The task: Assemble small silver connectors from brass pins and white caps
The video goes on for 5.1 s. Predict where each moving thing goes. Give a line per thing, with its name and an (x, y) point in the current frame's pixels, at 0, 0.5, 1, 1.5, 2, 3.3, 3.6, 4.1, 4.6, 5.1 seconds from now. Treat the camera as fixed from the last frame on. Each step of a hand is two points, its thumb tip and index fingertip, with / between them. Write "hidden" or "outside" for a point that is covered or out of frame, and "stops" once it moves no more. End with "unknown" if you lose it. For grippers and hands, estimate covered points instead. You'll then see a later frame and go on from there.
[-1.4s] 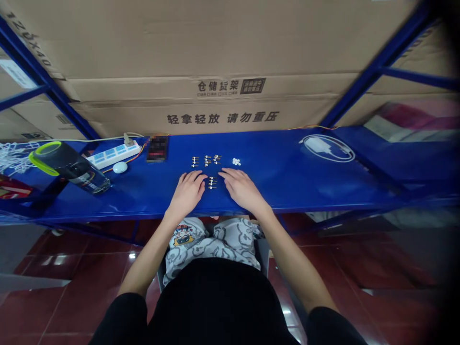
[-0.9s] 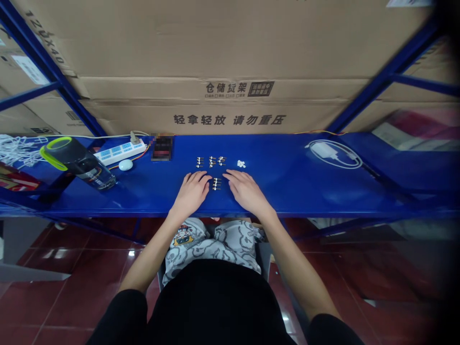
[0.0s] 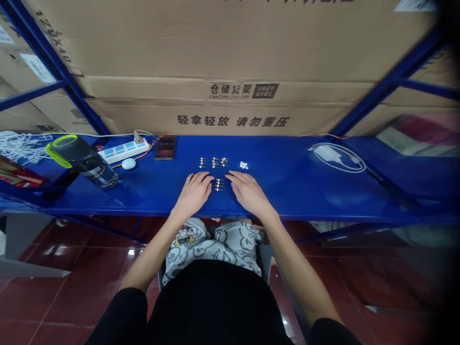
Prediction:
left hand: (209, 184)/(214, 179) (209, 184)/(214, 179) (205, 180)/(209, 177) (206, 185)/(206, 175) (201, 181)/(205, 174) (200, 179)/(204, 173) (187, 175)/(191, 169) (185, 192)/(183, 189) (188, 192)/(187, 194) (212, 191)/(212, 193)

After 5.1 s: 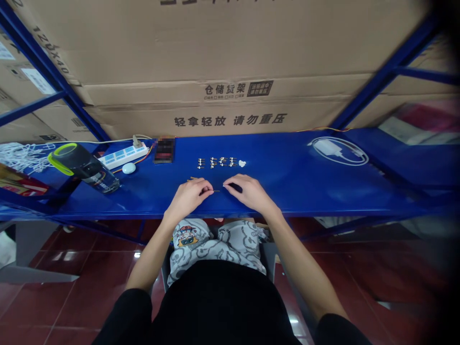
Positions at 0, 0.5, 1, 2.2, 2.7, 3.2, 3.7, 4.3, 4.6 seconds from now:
brass pin: (216, 192) (218, 185) (220, 189) (223, 191) (223, 192) (223, 194) (223, 190) (225, 183) (225, 183)
small white cap: hidden (224, 185) (225, 189) (226, 192) (226, 193) (227, 195) (225, 191) (226, 183) (226, 183)
left hand: (212, 191)/(212, 193) (215, 186)/(214, 188) (217, 190)/(215, 190) (222, 191)/(221, 192) (221, 191)/(221, 193) (221, 193)/(221, 195) (221, 191)/(220, 191) (222, 184)/(222, 184) (222, 185)/(222, 185)
right hand: (228, 186)/(222, 187) (227, 187)/(223, 188) (225, 186)/(222, 188) (227, 195)/(228, 193) (226, 196)/(227, 194) (227, 197)/(229, 197) (227, 191)/(227, 191) (228, 184)/(227, 181) (229, 183)/(227, 180)

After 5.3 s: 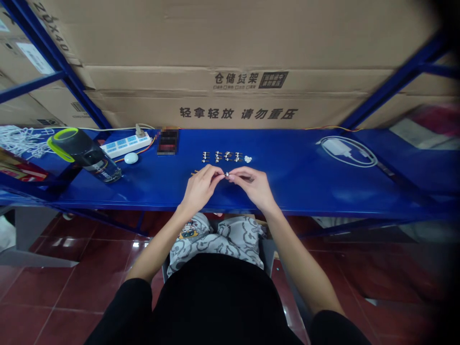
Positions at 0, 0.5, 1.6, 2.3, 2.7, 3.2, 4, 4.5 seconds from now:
brass pin: (227, 174) (225, 180) (221, 184) stops
small white cap: (227, 174) (225, 180) (220, 184) stops
left hand: (223, 176)/(223, 176) (223, 180)/(222, 179) (210, 183)/(223, 175) (210, 181)/(221, 174) (210, 180)/(220, 174) (210, 181)/(220, 174) (222, 182)/(223, 179) (192, 183)/(193, 181)
right hand: (228, 177)/(228, 174) (227, 181)/(223, 182) (233, 178)/(224, 172) (233, 178)/(225, 172) (232, 178)/(224, 172) (246, 171)/(243, 161) (248, 171)/(247, 165) (243, 172)/(239, 174)

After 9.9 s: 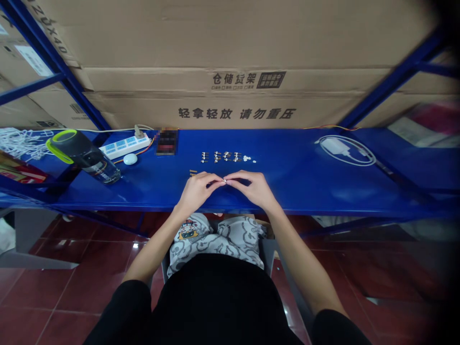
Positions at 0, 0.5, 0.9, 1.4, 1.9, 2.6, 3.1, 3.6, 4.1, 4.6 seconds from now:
left hand: (225, 182)/(225, 183) (219, 181)/(221, 182) (219, 180)/(220, 182) (219, 183)/(221, 182) (220, 181)/(221, 183) (220, 182)/(221, 183) (212, 179)/(218, 173) stops
right hand: (228, 182)/(223, 180) (228, 179)/(223, 182) (228, 178)/(224, 180) (227, 177)/(224, 180) (229, 179)/(223, 180) (227, 180)/(225, 182) (237, 178)/(229, 170) stops

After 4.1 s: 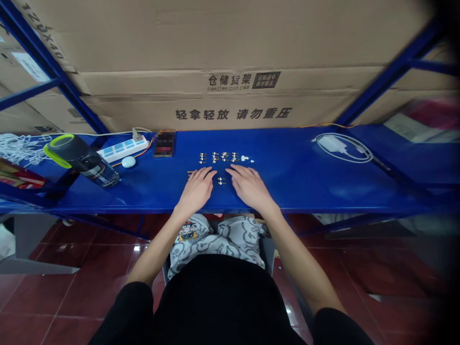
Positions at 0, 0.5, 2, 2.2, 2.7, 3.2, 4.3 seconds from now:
small white cap: hidden hidden hidden hidden (241, 166) (237, 168) (229, 177)
left hand: (210, 180)/(217, 172) (211, 181)/(217, 173) (210, 181)/(216, 173) (211, 181)/(217, 174) (188, 171)/(189, 170) (192, 184)/(195, 181) (215, 184)/(213, 188)
right hand: (234, 178)/(226, 169) (235, 178)/(226, 170) (244, 170)/(247, 158) (244, 171)/(245, 162) (246, 168)/(239, 165) (239, 171)/(235, 170) (230, 178)/(229, 179)

